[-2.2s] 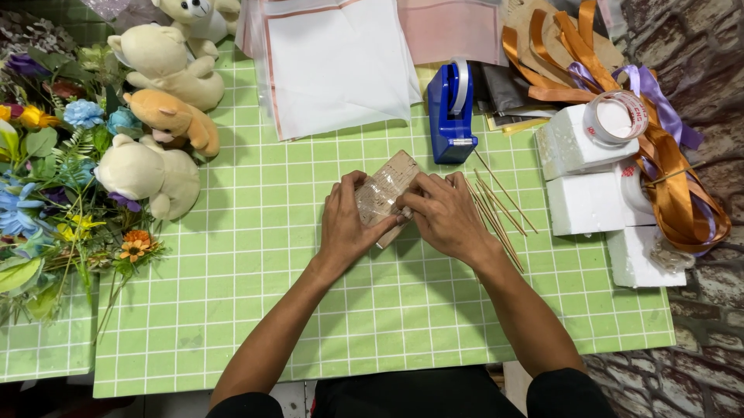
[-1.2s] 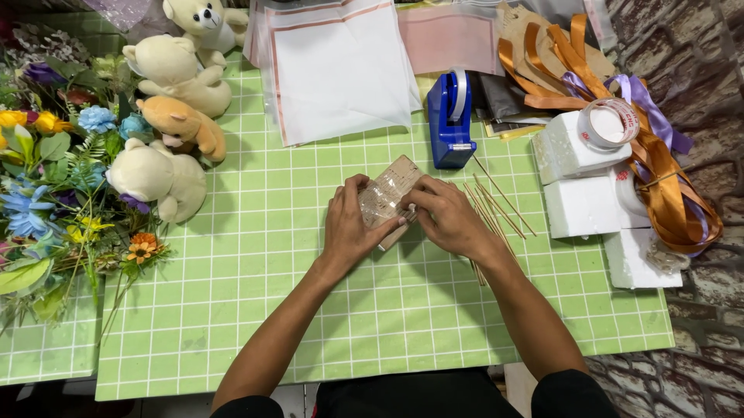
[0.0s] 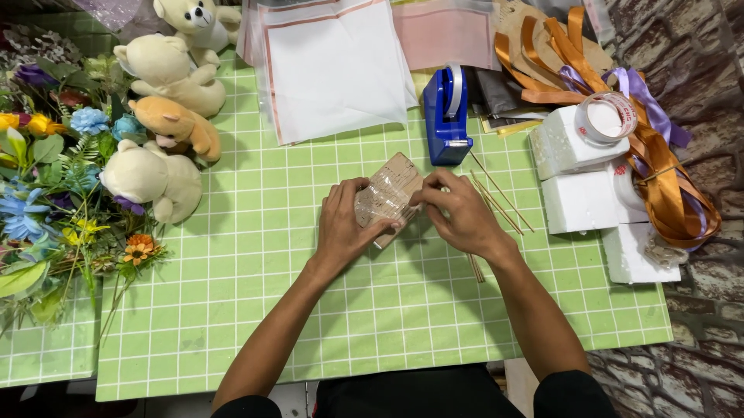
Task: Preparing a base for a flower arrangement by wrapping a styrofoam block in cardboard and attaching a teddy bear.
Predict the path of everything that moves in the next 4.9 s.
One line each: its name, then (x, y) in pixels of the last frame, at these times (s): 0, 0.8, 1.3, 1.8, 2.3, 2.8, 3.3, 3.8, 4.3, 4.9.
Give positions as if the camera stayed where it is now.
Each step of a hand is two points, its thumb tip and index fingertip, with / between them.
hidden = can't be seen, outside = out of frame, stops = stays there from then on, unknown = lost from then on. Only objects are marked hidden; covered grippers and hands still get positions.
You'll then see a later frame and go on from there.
cardboard-wrapped styrofoam block: (388, 195) (380, 207) (369, 211) (374, 233) (388, 227) (376, 213) (381, 199) (385, 198) (382, 194) (378, 193)
left hand: (399, 221)/(368, 182) (374, 250)/(346, 184) (368, 247)/(319, 176) (409, 281)/(348, 190) (396, 269)/(358, 193) (367, 239)/(348, 191) (363, 224)/(352, 203) (365, 222)/(355, 207) (367, 222)/(355, 211) (367, 223)/(354, 218)
right hand: (430, 203)/(416, 207) (432, 204)/(418, 203) (427, 175)/(440, 138) (391, 259)/(371, 185) (391, 254)/(391, 186) (400, 239)/(357, 200) (399, 207)/(394, 178) (458, 112)/(442, 124) (472, 153)/(462, 166) (449, 187)/(445, 193)

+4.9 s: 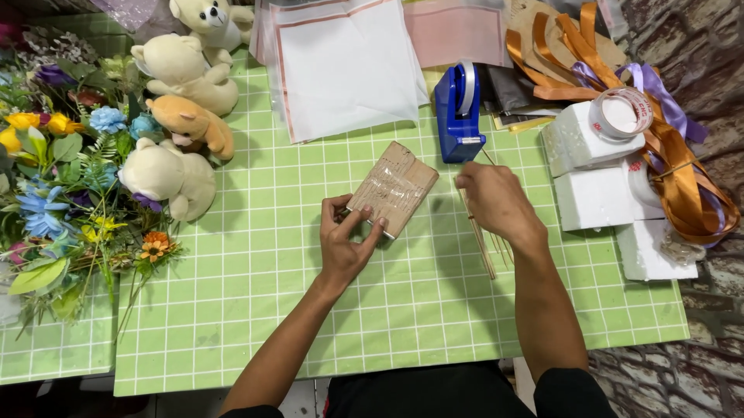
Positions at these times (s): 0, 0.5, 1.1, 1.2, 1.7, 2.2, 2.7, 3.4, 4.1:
left hand: (381, 220)/(369, 215) (380, 226)/(367, 219) (388, 234)/(368, 213) (389, 235)/(368, 214) (391, 237)/(367, 214) (389, 222)/(361, 197) (374, 211)/(359, 194) (357, 200)/(361, 196) (402, 238)/(361, 182)
right hand: (463, 184)/(458, 189) (374, 215)/(363, 198) (372, 221)/(368, 200) (374, 220)/(372, 199) (408, 233)/(413, 198) (402, 216)/(397, 206) (389, 215)/(394, 205) (388, 215)/(395, 206) (411, 228)/(400, 208)

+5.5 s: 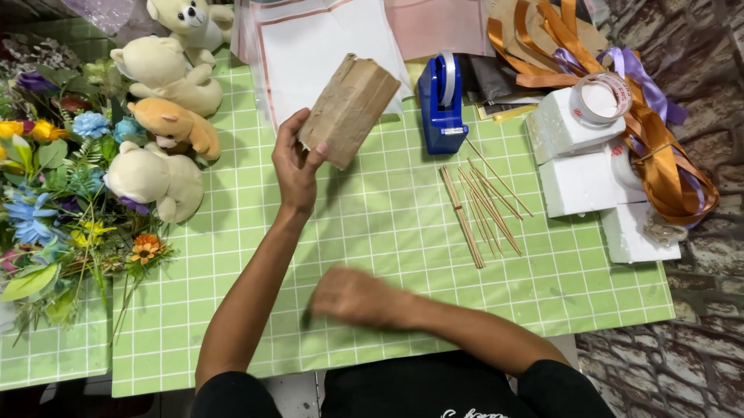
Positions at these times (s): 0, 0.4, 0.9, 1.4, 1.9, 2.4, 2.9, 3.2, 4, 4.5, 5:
cardboard-wrapped styrofoam block: (348, 110) (354, 141) (376, 172) (383, 192) (398, 218) (398, 216) (364, 166) (371, 192) (365, 185) stops
loose wooden skewers: (491, 204) (484, 175) (508, 150) (524, 184) (524, 184) (524, 184) (524, 184) (524, 184) (524, 184) (524, 184) (510, 161)
taped bundle of wooden sticks: (462, 217) (480, 176) (505, 147) (522, 184) stops
left hand: (325, 147)/(307, 112) (331, 172)/(317, 138) (374, 218)/(326, 155) (399, 234)/(344, 167) (403, 237)/(392, 199) (408, 237)/(389, 183) (402, 204)/(345, 157) (376, 192)/(358, 170) (372, 214)/(347, 167) (372, 208)/(341, 155) (370, 206)/(342, 158)
right hand: (319, 318)/(320, 312) (483, 195)/(487, 188) (489, 172)/(494, 165) (391, 229)/(390, 171) (396, 235)/(394, 191) (396, 238)/(394, 193) (378, 236)/(385, 172) (396, 209)/(397, 163) (426, 195)/(425, 166) (563, 158)/(556, 150) (524, 180)/(523, 174)

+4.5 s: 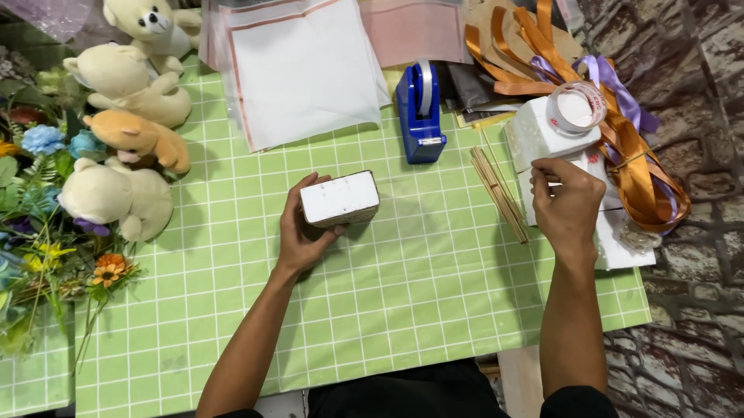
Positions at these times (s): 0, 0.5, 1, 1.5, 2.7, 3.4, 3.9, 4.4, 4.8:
cardboard-wrapped styrofoam block: (339, 200) (337, 201) (337, 200) (338, 201) (337, 201) (337, 202) (337, 202) (341, 203) (362, 211)
loose wooden skewers: (502, 194) (489, 174) (491, 165) (504, 182) (487, 184) (471, 198) stops
taped bundle of wooden sticks: (498, 195) (498, 195) (498, 195) (498, 195) (469, 199) (444, 207) stops
left hand: (347, 227)/(314, 174) (346, 225)/(316, 177) (345, 224)/(318, 177) (343, 224)/(320, 180) (344, 224)/(328, 183) (345, 223)/(329, 184) (346, 223)/(331, 185) (348, 227)/(325, 185) (364, 235)/(344, 197)
right hand: (538, 172)/(531, 165) (502, 192)/(501, 187) (490, 192)/(488, 194) (500, 174)/(497, 174) (504, 184)/(495, 174) (507, 190)/(498, 180) (482, 204)/(477, 204) (481, 200)/(479, 205) (483, 187)/(484, 179)

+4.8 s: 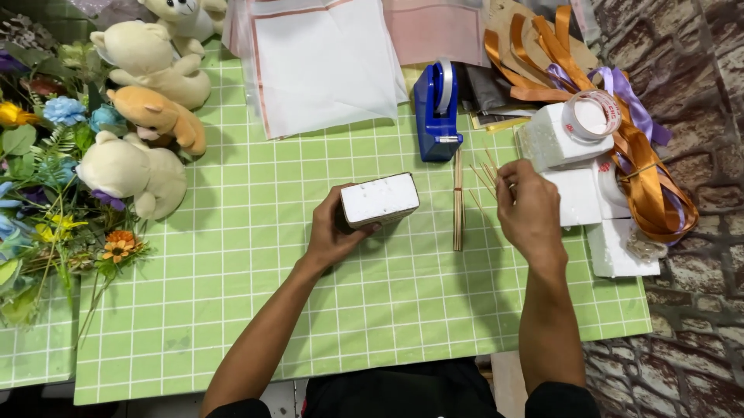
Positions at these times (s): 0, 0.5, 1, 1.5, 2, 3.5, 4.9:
single wooden skewer: (511, 186) (443, 167) (401, 189) (397, 200) (391, 203) (385, 208) (373, 163)
left hand: (380, 224)/(362, 186) (377, 226)/(362, 190) (378, 228)/(363, 192) (378, 228)/(362, 192) (380, 228)/(364, 192) (379, 227)/(364, 191) (370, 214)/(347, 187)
right hand: (501, 185)/(502, 177) (436, 165)/(450, 135) (394, 195)/(423, 145) (397, 210)/(405, 187) (390, 204)/(399, 192) (389, 211)/(374, 199) (409, 196)/(397, 166)

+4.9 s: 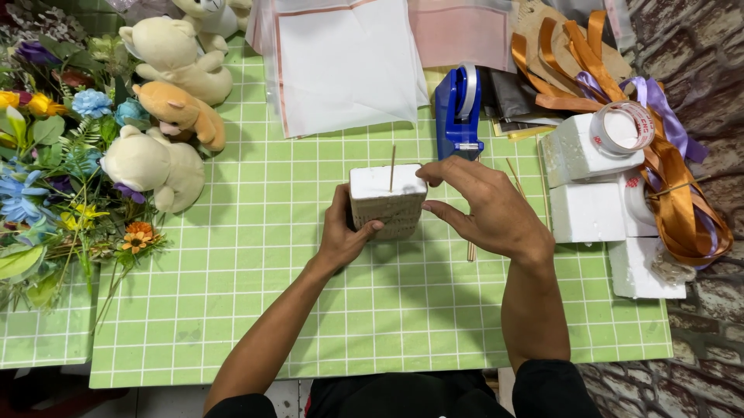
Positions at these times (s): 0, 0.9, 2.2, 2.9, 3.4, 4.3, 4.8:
cardboard-wrapped styrofoam block: (387, 200) (349, 171) (378, 189) (384, 193) stops
cream teddy bear with purple bow: (153, 168) (153, 168) (265, 203) (376, 183) (402, 141) (403, 144) (400, 146)
single wooden skewer: (392, 168) (362, 160) (362, 160) hidden hidden hidden hidden
left hand: (385, 219)/(364, 190) (261, 169)/(236, 150) (276, 239)/(266, 165) (383, 212)/(338, 140) (390, 170)/(380, 108) (382, 161)/(388, 120) (382, 165)/(382, 126)
right hand: (427, 205)/(417, 174) (433, 221)/(422, 180) (390, 242)/(375, 153) (402, 186)/(399, 137) (403, 169)/(409, 147) (398, 171)/(415, 113) (410, 158)/(418, 120)

